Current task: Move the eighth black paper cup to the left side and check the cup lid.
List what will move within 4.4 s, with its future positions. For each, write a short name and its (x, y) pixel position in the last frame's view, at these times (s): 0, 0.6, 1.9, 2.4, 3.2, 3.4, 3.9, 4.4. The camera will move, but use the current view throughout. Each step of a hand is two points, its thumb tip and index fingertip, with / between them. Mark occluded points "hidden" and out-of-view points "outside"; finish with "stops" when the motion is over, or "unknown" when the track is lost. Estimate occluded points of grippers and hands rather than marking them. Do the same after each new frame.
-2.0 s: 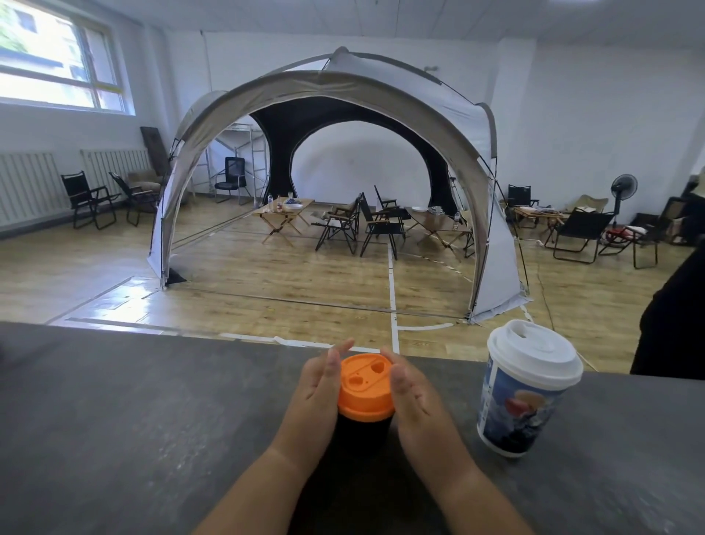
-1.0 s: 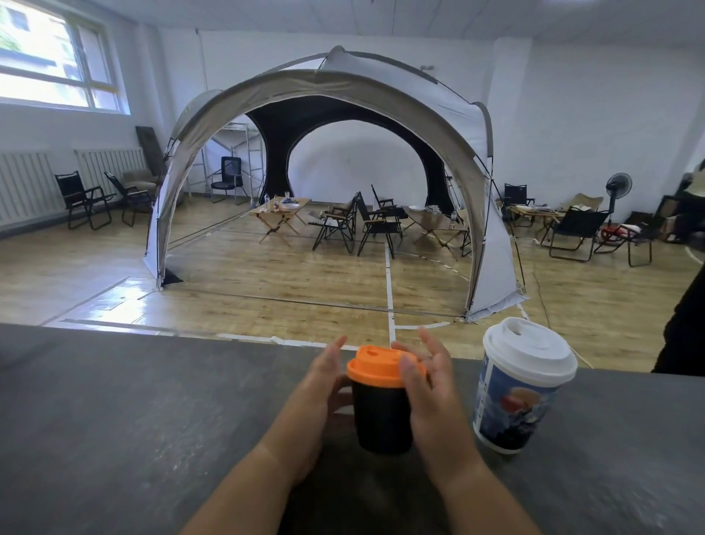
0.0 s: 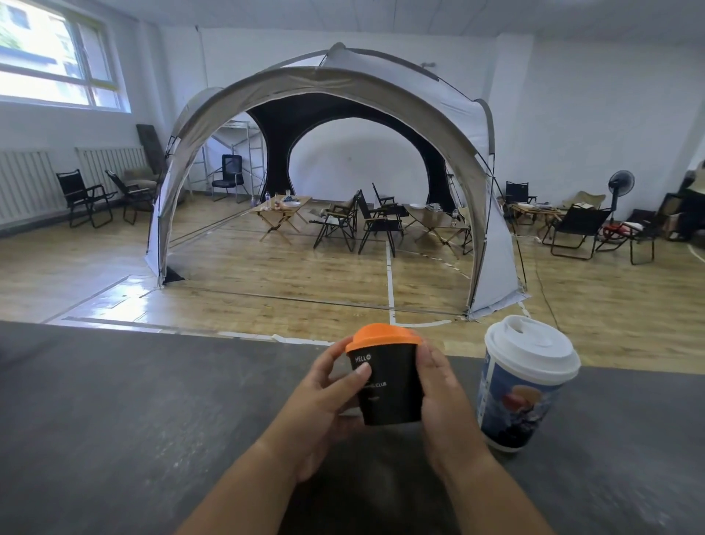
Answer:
black paper cup with orange lid: (386, 375) (386, 370) (381, 367) (381, 371) (378, 374) (376, 374) (44, 443) outside
left hand: (372, 378)/(359, 341) (371, 375)/(365, 342) (371, 380)/(354, 333) (373, 384)/(355, 334) (379, 391)/(353, 334) (380, 393)/(349, 331) (187, 452)/(130, 364) (5, 373)/outside
right hand: (416, 344)/(400, 332) (410, 349)/(406, 331) (407, 348)/(409, 324) (404, 352)/(408, 326) (412, 346)/(389, 335) (399, 338)/(387, 334) (239, 367)/(170, 411) (37, 327)/(44, 353)

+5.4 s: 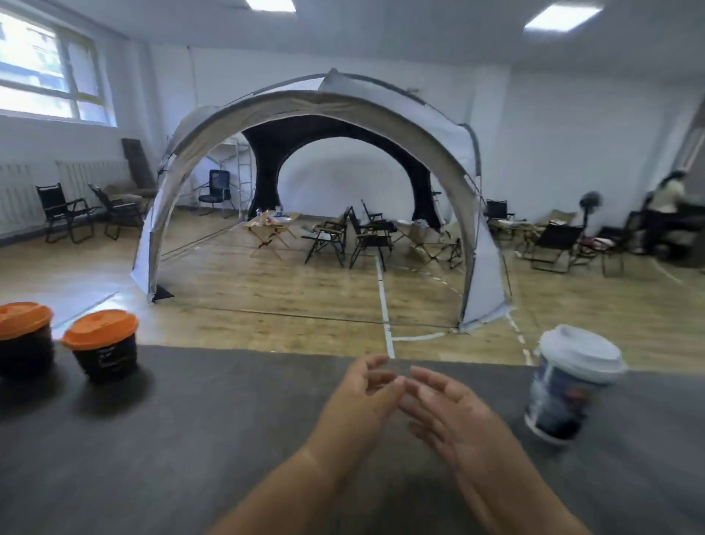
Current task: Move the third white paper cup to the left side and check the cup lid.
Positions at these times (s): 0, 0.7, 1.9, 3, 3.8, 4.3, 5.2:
illustrated paper cup with white lid: (569, 385) (516, 377) (482, 378) (493, 406) (494, 396) stops
left hand: (404, 381)/(393, 358) (577, 395)/(519, 342) (515, 399)/(487, 346) (478, 345)/(486, 348) (505, 354)/(496, 332) (491, 355)/(483, 333) (479, 348)/(476, 328)
right hand: (413, 397)/(404, 380) (567, 394)/(564, 372) (512, 349)/(513, 326) (531, 354)/(493, 345) (544, 369)/(510, 337) (556, 358)/(518, 330) (558, 362)/(529, 330)

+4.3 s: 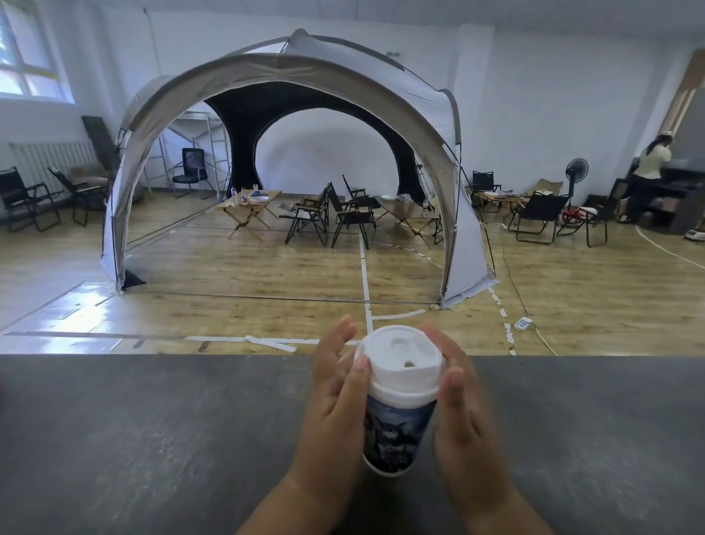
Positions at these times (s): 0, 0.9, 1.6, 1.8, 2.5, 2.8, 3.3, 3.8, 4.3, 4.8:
illustrated paper cup with white lid: (398, 400) (394, 399) (392, 397) (395, 392) (392, 395) (407, 387) (445, 388) (435, 379) (435, 380) (426, 372)
left hand: (375, 360)/(370, 330) (355, 353)/(362, 324) (366, 353)/(381, 344) (340, 346)/(353, 316) (366, 349)/(374, 338) (389, 363)/(359, 313) (428, 401)/(428, 386) (421, 393)/(443, 395) (419, 399)/(438, 404) (416, 399)/(420, 386)
right hand: (441, 366)/(417, 325) (443, 372)/(429, 324) (412, 384)/(419, 330) (444, 369)/(447, 320) (412, 377)/(421, 325) (458, 335)/(439, 320) (470, 330)/(451, 328) (457, 335)/(441, 333) (453, 340)/(425, 344) (448, 342)/(419, 337)

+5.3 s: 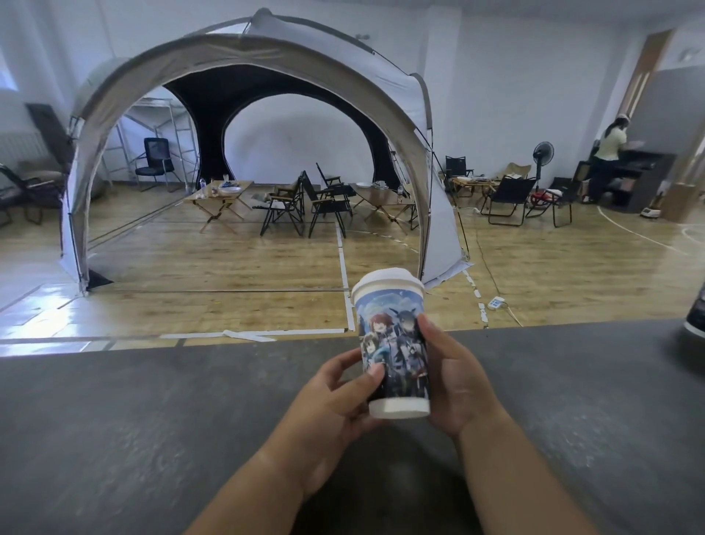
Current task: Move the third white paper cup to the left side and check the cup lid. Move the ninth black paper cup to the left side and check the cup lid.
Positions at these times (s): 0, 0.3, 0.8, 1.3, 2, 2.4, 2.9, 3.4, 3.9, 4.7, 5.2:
illustrated paper cup with white lid: (392, 344) (382, 334) (386, 329) (394, 334) (383, 340) (357, 359) (120, 370) outside outside stops
left hand: (383, 379)/(374, 356) (385, 363)/(362, 343) (389, 367)/(363, 336) (382, 365)/(371, 346) (388, 389)/(360, 341) (383, 394)/(349, 330) (97, 427)/(0, 364) outside outside outside outside
right hand: (407, 317)/(378, 324) (390, 332)/(404, 306) (401, 328)/(408, 307) (413, 318)/(395, 309) (406, 327)/(399, 305) (402, 321)/(382, 315) (143, 366)/(102, 371) outside outside outside outside

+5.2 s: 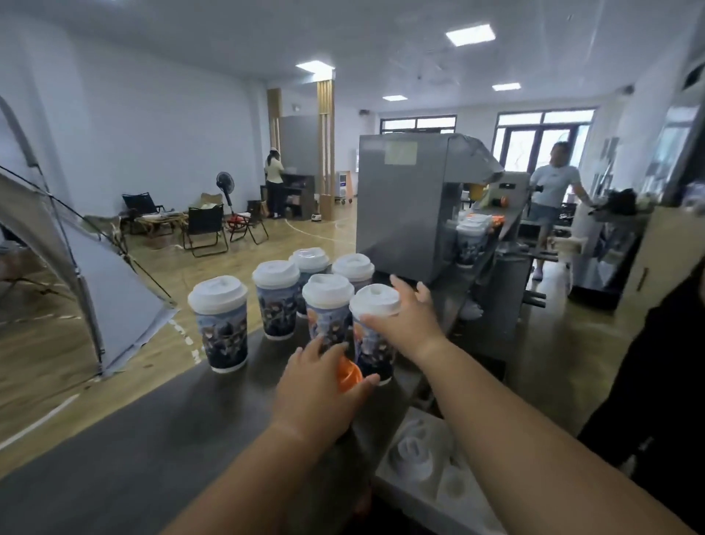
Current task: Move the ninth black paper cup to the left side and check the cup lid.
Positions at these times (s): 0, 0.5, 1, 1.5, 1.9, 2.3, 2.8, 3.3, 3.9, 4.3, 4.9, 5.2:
black paper cup with orange lid: (344, 386) (310, 403) hidden hidden hidden hidden hidden hidden hidden hidden hidden hidden
illustrated paper cup with white lid: (374, 333) (362, 339) hidden hidden hidden hidden hidden hidden hidden hidden hidden hidden
left hand: (376, 373)/(347, 333) (347, 388)/(321, 340) unknown
right hand: (366, 314)/(389, 276) (339, 326)/(366, 286) unknown

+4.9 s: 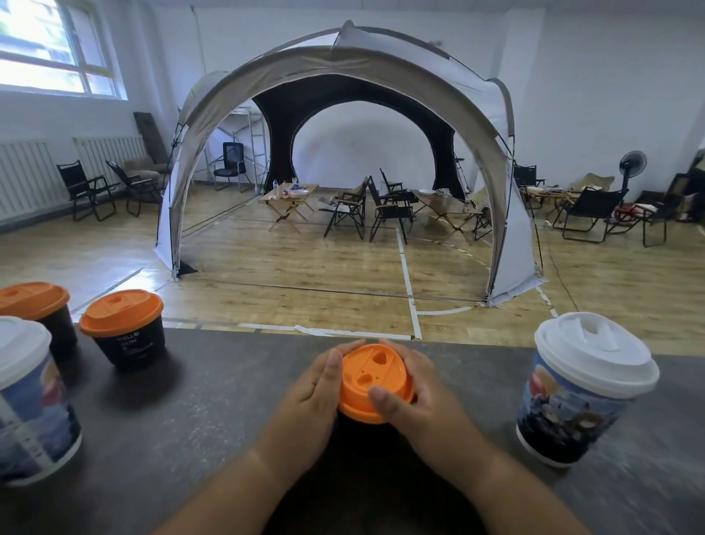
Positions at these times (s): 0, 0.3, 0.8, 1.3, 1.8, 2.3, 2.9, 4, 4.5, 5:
black paper cup with orange lid: (372, 397) (371, 393) (372, 388) (368, 385) (383, 384) (399, 372) (392, 373) (401, 372) stops
left hand: (339, 356)/(371, 345) (340, 352)/(361, 341) (338, 353)/(362, 343) (332, 338)/(351, 324) (358, 348)/(359, 326) (382, 382)/(387, 360) (392, 397)/(375, 351) (384, 397)/(382, 355) (387, 402)/(373, 340) (388, 404)/(370, 330)
right hand: (367, 396)/(376, 334) (378, 372)/(379, 331) (363, 382)/(385, 327) (370, 371)/(400, 315) (399, 356)/(406, 320) (432, 326)/(405, 329) (428, 331)/(407, 322) (439, 333)/(405, 338) (439, 326)/(410, 331) (445, 324)/(411, 324)

